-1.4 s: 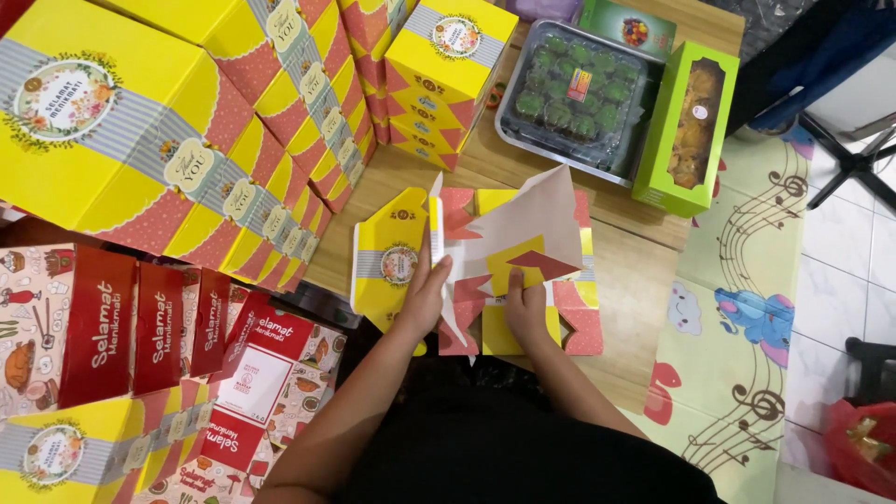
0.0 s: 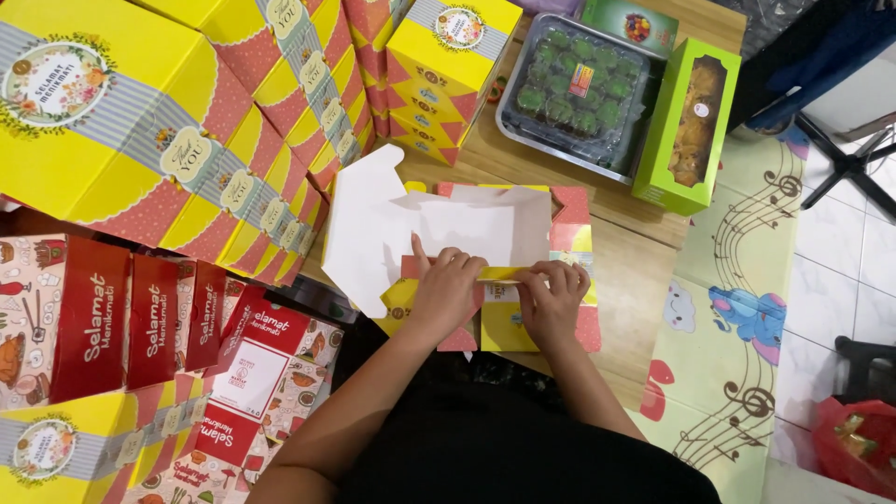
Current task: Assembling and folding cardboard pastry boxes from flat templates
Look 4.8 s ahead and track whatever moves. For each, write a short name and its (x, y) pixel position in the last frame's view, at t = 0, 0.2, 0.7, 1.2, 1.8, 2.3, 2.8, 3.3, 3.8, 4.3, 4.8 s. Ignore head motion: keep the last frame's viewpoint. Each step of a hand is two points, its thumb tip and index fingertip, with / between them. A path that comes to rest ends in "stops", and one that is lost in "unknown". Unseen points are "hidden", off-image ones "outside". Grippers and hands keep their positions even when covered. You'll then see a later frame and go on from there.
yellow and pink pastry box with white interior: (451, 235) (447, 234) (445, 237) (444, 235) (448, 233) (449, 235) (469, 231) (507, 240) (506, 230) stops
left hand: (466, 277)/(483, 269) (468, 277)/(482, 273) (475, 275)/(487, 272) (417, 277)/(412, 285) (461, 275)/(465, 273) (471, 285)/(481, 275) (469, 301)/(475, 300) (428, 266)/(451, 252) (461, 280)/(458, 278) (452, 265)/(449, 267) (465, 268)/(463, 270)
right hand: (520, 279)/(518, 279) (511, 277)/(508, 280) (504, 277)/(501, 279) (500, 266)/(500, 269) (496, 274)/(500, 279) (495, 276)/(494, 278) (561, 266)/(566, 238) (541, 282)/(529, 264) (502, 279)/(499, 279) (527, 267)/(523, 269) (499, 272)/(494, 270)

